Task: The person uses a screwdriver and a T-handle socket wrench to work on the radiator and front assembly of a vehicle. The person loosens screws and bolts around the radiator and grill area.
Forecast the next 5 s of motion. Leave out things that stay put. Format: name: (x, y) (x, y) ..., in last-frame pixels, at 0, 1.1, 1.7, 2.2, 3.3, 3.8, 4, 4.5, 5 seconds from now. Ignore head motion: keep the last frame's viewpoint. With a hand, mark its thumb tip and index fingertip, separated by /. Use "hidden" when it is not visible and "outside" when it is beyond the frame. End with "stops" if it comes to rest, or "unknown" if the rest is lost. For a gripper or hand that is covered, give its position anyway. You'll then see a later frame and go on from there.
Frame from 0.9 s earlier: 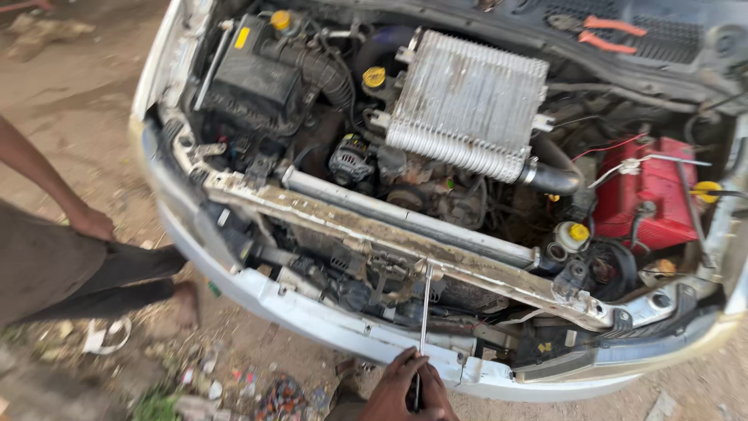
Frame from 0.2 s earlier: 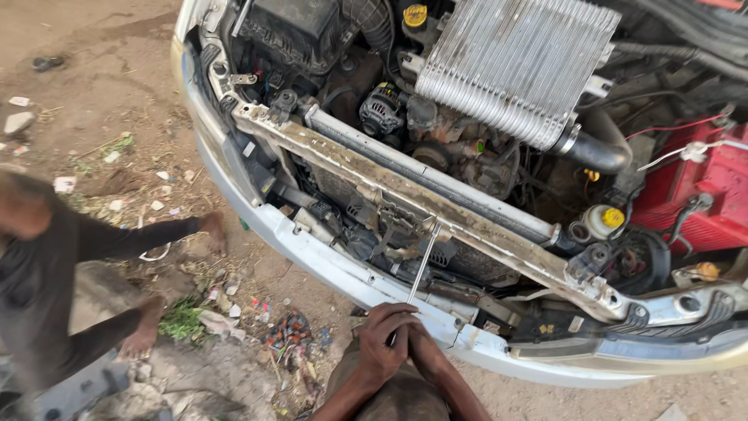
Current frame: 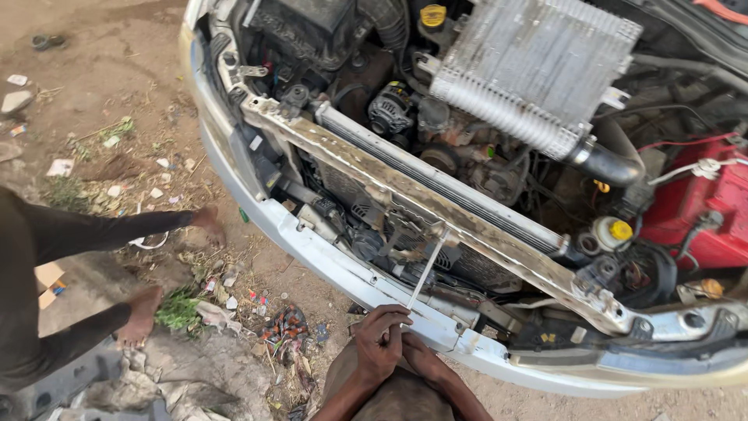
left hand: (395, 321)/(407, 319) (390, 340)/(394, 340) (406, 281)/(409, 280) (397, 319)/(381, 312) (406, 359)/(399, 329) (431, 357)/(410, 304) (432, 347)/(404, 326) (414, 331)/(399, 325) (427, 314)/(407, 306)
right hand: (401, 342)/(389, 339) (387, 355)/(389, 328) (402, 312)/(394, 313) (403, 307)/(394, 324) (400, 339)/(395, 322) (398, 342)/(402, 324) (396, 340)/(402, 320) (381, 336)/(389, 311) (373, 344)/(375, 317)

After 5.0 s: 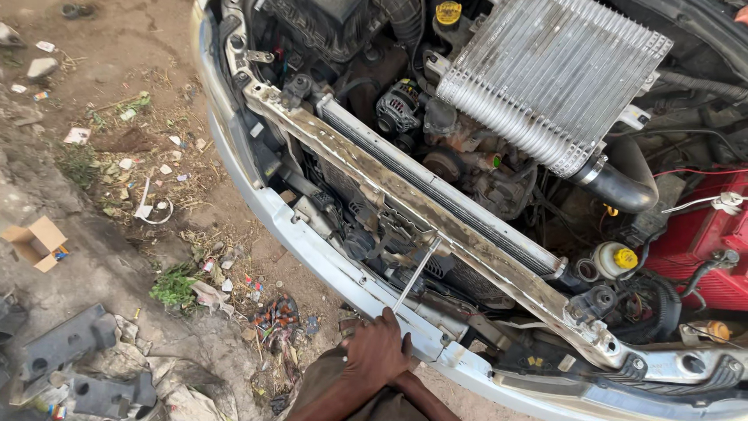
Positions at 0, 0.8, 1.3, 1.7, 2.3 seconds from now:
T-handle socket wrench: (401, 301) (396, 299) (403, 319) (369, 333) (393, 344)
left hand: (405, 338)/(385, 325) (402, 339)/(383, 323) (397, 365)/(384, 349) (357, 297)/(367, 300) (361, 270)/(367, 275)
right hand: (351, 356)/(359, 328) (356, 362)/(358, 337) (374, 380)/(374, 373) (382, 396)/(382, 382) (436, 391)/(405, 375)

